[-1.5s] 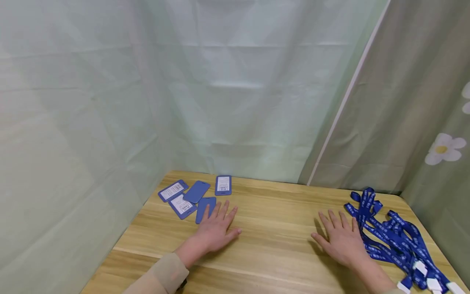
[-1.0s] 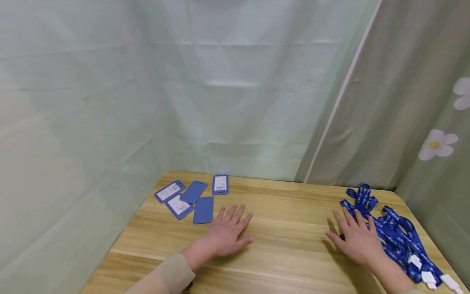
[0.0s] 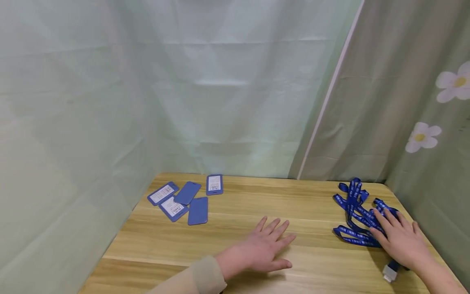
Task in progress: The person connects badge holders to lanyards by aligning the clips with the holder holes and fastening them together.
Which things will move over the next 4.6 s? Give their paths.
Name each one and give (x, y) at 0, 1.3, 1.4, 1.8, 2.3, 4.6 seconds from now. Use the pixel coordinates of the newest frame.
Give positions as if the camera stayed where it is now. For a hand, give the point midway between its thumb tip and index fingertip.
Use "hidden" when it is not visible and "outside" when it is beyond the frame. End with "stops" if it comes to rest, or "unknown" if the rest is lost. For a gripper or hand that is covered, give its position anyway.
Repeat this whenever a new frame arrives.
left hand: (287, 250) (317, 280) (317, 280) unknown
right hand: (365, 219) (379, 276) (378, 275) (363, 265) (353, 253) unknown

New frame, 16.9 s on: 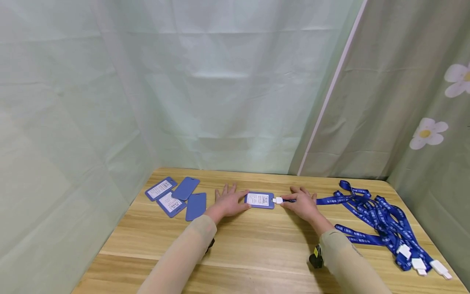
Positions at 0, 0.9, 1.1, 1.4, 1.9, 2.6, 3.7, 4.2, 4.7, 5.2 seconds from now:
blue badge holder with white card: (259, 200) (259, 200) (259, 200) (259, 200) (247, 197) (233, 193) hidden (226, 181) stops
blue lanyard with white clip: hidden (336, 200) (336, 200) (336, 201) (328, 202) (321, 206) (311, 199) (307, 192) (307, 187) (305, 183)

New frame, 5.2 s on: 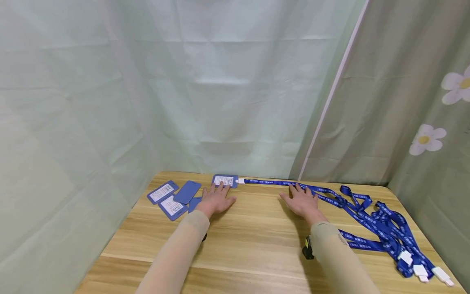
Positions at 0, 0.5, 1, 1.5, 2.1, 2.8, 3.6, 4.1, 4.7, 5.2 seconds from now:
right hand: (279, 189) (279, 189) (279, 189) (281, 190) (290, 194) (306, 204) (348, 214) (386, 220) (403, 253) (390, 263)

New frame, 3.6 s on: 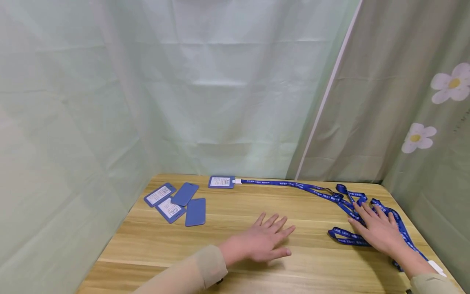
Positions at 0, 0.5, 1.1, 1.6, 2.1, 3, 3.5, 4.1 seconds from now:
blue lanyard with white clip: (355, 239) (355, 239) (355, 239) (373, 240) (370, 242) (371, 247) (370, 243) (362, 238)
left hand: (286, 240) (313, 263) unknown
right hand: (344, 212) (382, 217) (399, 248) (386, 259) (383, 247) (365, 249) (364, 240) (356, 224)

